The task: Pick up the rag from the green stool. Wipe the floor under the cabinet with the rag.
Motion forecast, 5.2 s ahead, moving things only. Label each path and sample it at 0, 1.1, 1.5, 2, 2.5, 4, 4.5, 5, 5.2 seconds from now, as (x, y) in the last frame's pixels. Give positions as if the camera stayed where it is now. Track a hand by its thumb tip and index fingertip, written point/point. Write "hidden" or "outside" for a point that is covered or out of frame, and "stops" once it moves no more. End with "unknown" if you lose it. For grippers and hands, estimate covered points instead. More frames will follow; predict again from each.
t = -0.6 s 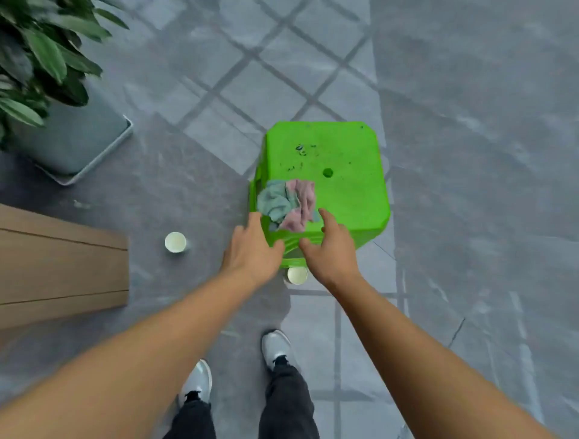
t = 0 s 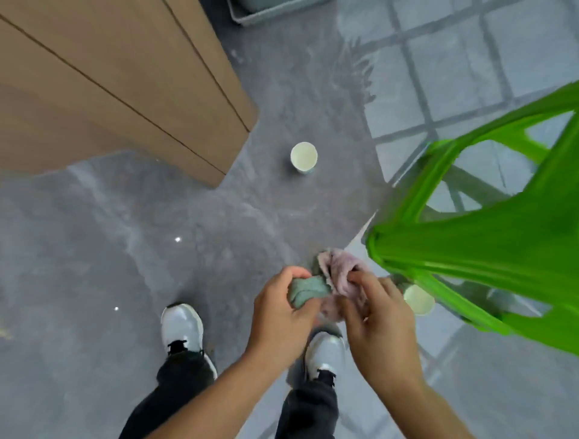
green and pink rag: (327, 281) (236, 178) (273, 145) (269, 149) (171, 203) (219, 235) (220, 235) (251, 213) (294, 183)
left hand: (317, 302)/(314, 286) (240, 222)/(201, 212) (238, 221)/(201, 211) (212, 245)/(183, 243) (212, 248)/(183, 243) (210, 247)/(184, 243) (239, 240)/(211, 224) (241, 205)/(250, 206) (289, 173)/(299, 175)
right hand: (345, 300)/(341, 284) (226, 187)/(243, 157) (260, 151)/(283, 127) (257, 154)/(280, 131) (172, 212)/(165, 187) (221, 248)/(211, 223) (238, 247)/(219, 223) (255, 208)/(247, 201) (300, 187)/(293, 167)

